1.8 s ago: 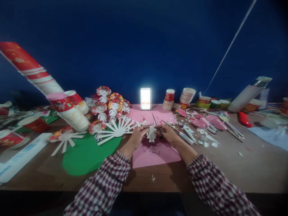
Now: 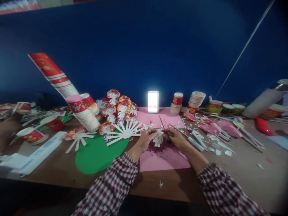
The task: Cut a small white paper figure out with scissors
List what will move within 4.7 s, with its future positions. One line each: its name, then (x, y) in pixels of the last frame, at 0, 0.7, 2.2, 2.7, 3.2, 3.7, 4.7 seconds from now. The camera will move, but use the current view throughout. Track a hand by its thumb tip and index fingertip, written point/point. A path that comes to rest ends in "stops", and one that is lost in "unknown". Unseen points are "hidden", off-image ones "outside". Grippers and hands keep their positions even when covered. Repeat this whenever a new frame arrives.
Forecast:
small white paper figure: (158, 138) (158, 138) (147, 129) stops
black-handled scissors: (165, 130) (165, 130) (163, 133) (160, 141) stops
left hand: (159, 134)/(159, 131) (159, 134)/(159, 132) (147, 124)/(145, 121) (143, 123)/(142, 121) (144, 124)/(144, 121) stops
right hand: (162, 135)/(162, 131) (162, 134)/(162, 131) (162, 139)/(160, 135) (159, 146)/(159, 147) (160, 147)/(159, 146) stops

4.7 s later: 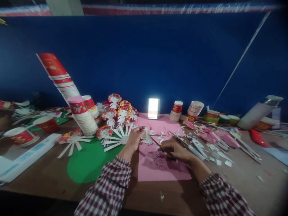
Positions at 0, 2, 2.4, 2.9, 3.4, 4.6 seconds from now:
right hand: (163, 154)/(159, 151) (163, 146)/(158, 147) stops

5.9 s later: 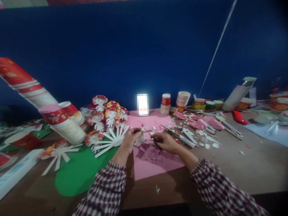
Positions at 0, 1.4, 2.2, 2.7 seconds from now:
small white paper figure: (140, 138) (141, 137) (145, 160) (142, 162)
black-handled scissors: (153, 139) (158, 128) (154, 136) (155, 137)
left hand: (143, 132)/(141, 130) (143, 134)/(140, 131) (147, 155)/(146, 149) (139, 164)/(139, 153)
right hand: (151, 144)/(150, 139) (164, 131)/(161, 129) (159, 139)/(162, 138) (159, 134)/(158, 131)

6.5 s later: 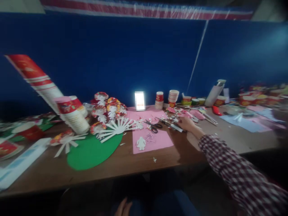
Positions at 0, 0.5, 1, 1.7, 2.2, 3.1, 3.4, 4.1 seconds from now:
small white paper figure: (141, 143) (141, 143) (141, 143) (142, 144) (143, 142) (146, 135) stops
white marker pen: (177, 121) (169, 126) (165, 128) (162, 128) (166, 123) (160, 122) (158, 125) (156, 127)
right hand: (178, 123)/(180, 125) (167, 128)/(166, 125) (163, 134)/(163, 134) (162, 135)/(163, 135) (163, 131)/(163, 124) (157, 123)/(155, 122) (154, 125)/(154, 127) (152, 127)/(149, 125)

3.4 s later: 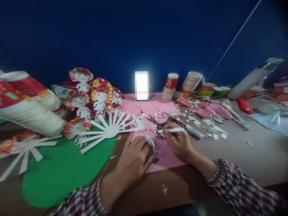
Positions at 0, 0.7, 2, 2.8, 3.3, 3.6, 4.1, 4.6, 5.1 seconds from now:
right hand: (164, 131)/(164, 132) (162, 132)/(156, 128) (159, 135)/(158, 135) stops

